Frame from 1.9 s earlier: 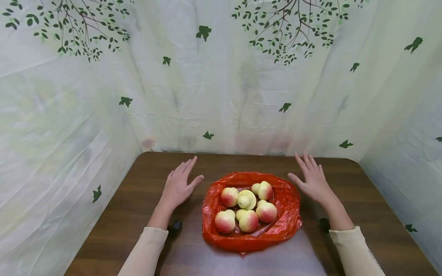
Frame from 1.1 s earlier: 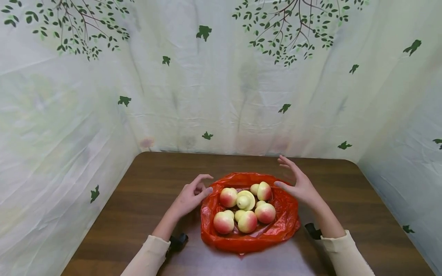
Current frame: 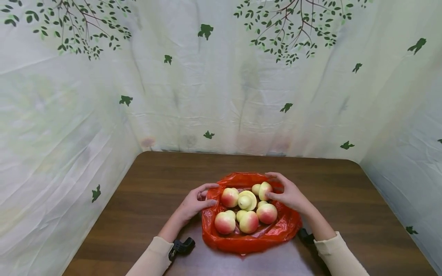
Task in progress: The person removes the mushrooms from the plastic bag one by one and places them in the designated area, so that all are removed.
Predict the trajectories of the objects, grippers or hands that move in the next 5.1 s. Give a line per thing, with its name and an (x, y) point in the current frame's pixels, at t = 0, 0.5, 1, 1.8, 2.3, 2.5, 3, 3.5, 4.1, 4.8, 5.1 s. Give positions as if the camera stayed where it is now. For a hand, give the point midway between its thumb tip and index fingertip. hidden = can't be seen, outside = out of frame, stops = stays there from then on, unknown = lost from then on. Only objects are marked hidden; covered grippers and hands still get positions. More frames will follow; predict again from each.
yellow and red toy mushroom: (263, 190) (264, 191) (264, 189) (279, 177) (294, 169) (299, 168) (307, 167) (313, 169) (313, 173) stops
right hand: (259, 184) (256, 190) (258, 188) (273, 175) (289, 168) (294, 166) (303, 164) (308, 167) (309, 172) stops

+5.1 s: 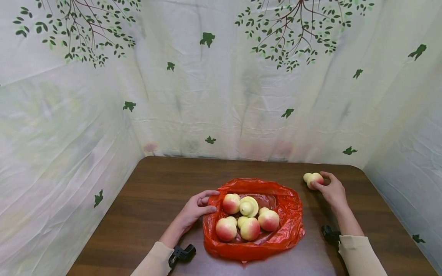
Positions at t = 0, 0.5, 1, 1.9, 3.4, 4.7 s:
yellow and red toy mushroom: (314, 180) (312, 181) (300, 180) stops
yellow and red toy mushroom: (269, 219) (269, 219) (269, 219) (269, 219) (268, 219) (298, 192)
right hand: (311, 178) (309, 177) (308, 167) (277, 187) (260, 214) (291, 188)

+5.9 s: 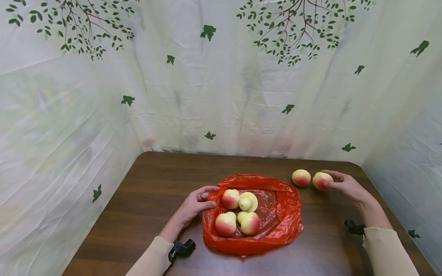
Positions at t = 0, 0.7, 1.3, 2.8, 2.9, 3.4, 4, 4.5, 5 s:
right hand: (315, 177) (313, 178) (313, 178) (295, 171) (290, 175) (265, 194) (249, 211) (243, 216) (240, 220)

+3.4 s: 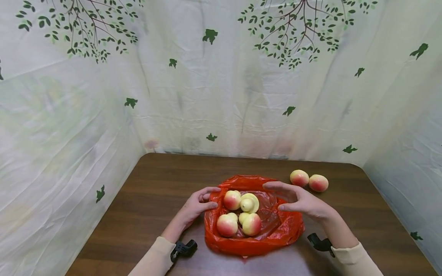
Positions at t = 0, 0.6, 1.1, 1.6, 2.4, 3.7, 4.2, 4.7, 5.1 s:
yellow and red toy mushroom: (251, 224) (251, 224) (251, 224) (250, 224) (254, 218) (314, 178) (331, 175) (343, 176) (344, 180)
right hand: (266, 195) (250, 212) (245, 217) (242, 221) (247, 214) (307, 174) (326, 172) (337, 175) (339, 179)

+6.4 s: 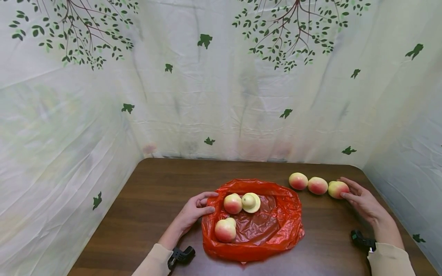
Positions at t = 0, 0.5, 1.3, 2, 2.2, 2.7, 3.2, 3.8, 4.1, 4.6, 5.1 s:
right hand: (332, 184) (330, 185) (335, 179) (327, 169) (315, 169) (291, 174) (266, 184) (248, 194) (242, 200) (242, 203) (250, 196)

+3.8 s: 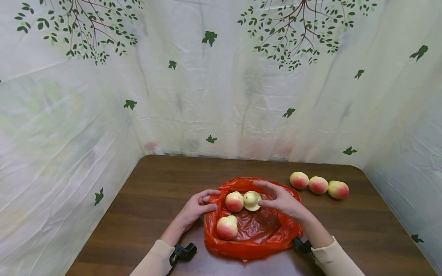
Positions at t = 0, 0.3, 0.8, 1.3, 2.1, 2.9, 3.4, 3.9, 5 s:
pale yellow toy mushroom: (252, 201) (252, 201) (252, 204) (259, 196) (297, 186) (309, 194) (309, 196) (308, 197) (306, 200)
right hand: (249, 192) (244, 198) (243, 201) (252, 194) (290, 184) (300, 190) (300, 193) (299, 193) (298, 186)

